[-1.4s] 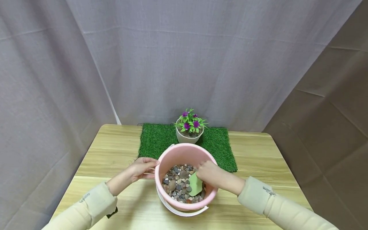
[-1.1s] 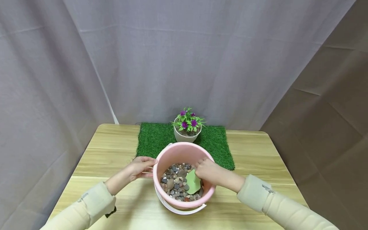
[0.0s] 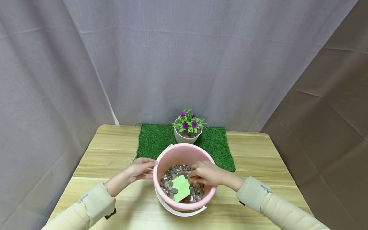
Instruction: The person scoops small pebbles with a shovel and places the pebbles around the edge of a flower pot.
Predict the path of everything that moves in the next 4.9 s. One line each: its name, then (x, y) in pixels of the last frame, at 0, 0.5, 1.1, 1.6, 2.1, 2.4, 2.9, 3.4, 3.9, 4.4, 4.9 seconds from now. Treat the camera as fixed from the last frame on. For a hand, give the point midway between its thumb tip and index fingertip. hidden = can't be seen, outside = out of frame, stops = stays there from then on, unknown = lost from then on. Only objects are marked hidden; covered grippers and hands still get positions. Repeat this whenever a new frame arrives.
light green garden shovel with wooden handle: (182, 187) (181, 179) (185, 167) (190, 159) (198, 152) (203, 147) (209, 140) (211, 136) (210, 130) (209, 127) (210, 127)
small bunch of pebbles with an oval gray stone: (173, 190) (173, 182) (177, 168) (183, 159) (191, 152) (196, 147) (203, 139) (205, 134) (204, 128) hidden hidden
right hand: (198, 180) (201, 171) (206, 161) (212, 154) (220, 149) (224, 145) (230, 140) (228, 138) (225, 132) (224, 128) (225, 128)

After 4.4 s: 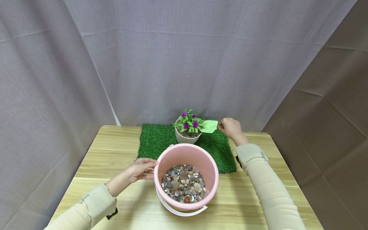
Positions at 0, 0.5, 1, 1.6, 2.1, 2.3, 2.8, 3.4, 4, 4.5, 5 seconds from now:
light green garden shovel with wooden handle: (210, 127) (211, 127) (213, 132) (205, 138) (197, 150) (194, 156) (188, 171) (179, 181) (179, 181) (178, 183) (180, 180)
right hand: (225, 128) (226, 128) (231, 132) (227, 138) (218, 149) (213, 154) (205, 167) (194, 173) (194, 175) (193, 175) (197, 170)

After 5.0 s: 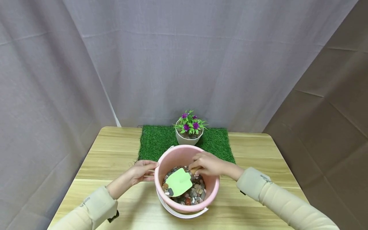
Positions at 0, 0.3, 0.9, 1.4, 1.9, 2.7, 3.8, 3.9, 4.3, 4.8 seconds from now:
light green garden shovel with wooden handle: (180, 181) (181, 180) (184, 170) (189, 161) (196, 154) (211, 140) (212, 131) stops
small bunch of orange and dark gray pebbles: (168, 190) (169, 187) (172, 176) (177, 165) (184, 156) (200, 139) (202, 130) (202, 130) hidden hidden
right hand: (198, 172) (199, 170) (204, 162) (210, 155) (218, 149) (231, 139) (229, 132) stops

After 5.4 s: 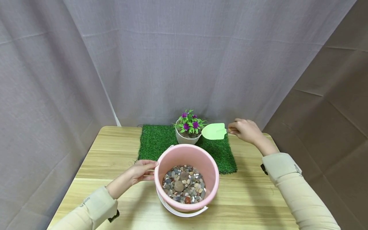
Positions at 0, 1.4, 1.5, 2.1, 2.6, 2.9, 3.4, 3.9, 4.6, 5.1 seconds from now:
light green garden shovel with wooden handle: (215, 132) (190, 166) (190, 169) (187, 169) (183, 174) (178, 179) (179, 178) (179, 174) (186, 161) (193, 152)
small bunch of tan pebbles: hidden hidden hidden hidden hidden (168, 183) (168, 184) (167, 178) (174, 164) (181, 154)
right hand: (235, 131) (208, 164) (207, 166) (202, 163) (199, 168) (195, 173) (197, 170) (199, 165) (206, 156) (214, 149)

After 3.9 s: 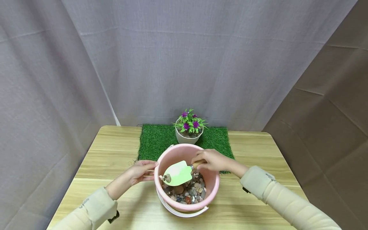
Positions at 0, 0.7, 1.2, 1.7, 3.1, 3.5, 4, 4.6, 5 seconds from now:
light green garden shovel with wooden handle: (179, 174) (186, 161) (193, 152) (204, 142) (212, 133) (211, 132) (209, 134) (198, 143) (190, 158)
small bunch of tan pebbles: (167, 178) (174, 165) (181, 154) (193, 142) (203, 133) hidden hidden hidden hidden
right hand: (200, 165) (207, 156) (215, 149) (225, 140) (228, 134) (228, 132) (227, 134) (219, 141) (210, 154)

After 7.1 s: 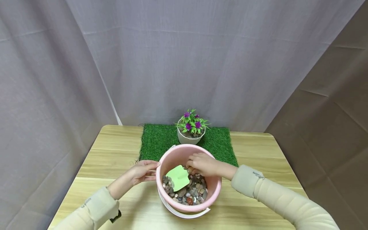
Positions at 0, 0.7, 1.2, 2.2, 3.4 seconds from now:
light green garden shovel with wooden handle: (179, 178) (181, 169) (187, 162) (206, 143) (216, 133)
small bunch of gray, brown and white pebbles: (170, 183) (170, 172) (176, 164) (194, 142) (206, 131)
right hand: (196, 169) (202, 162) (208, 157) (227, 143) (233, 136)

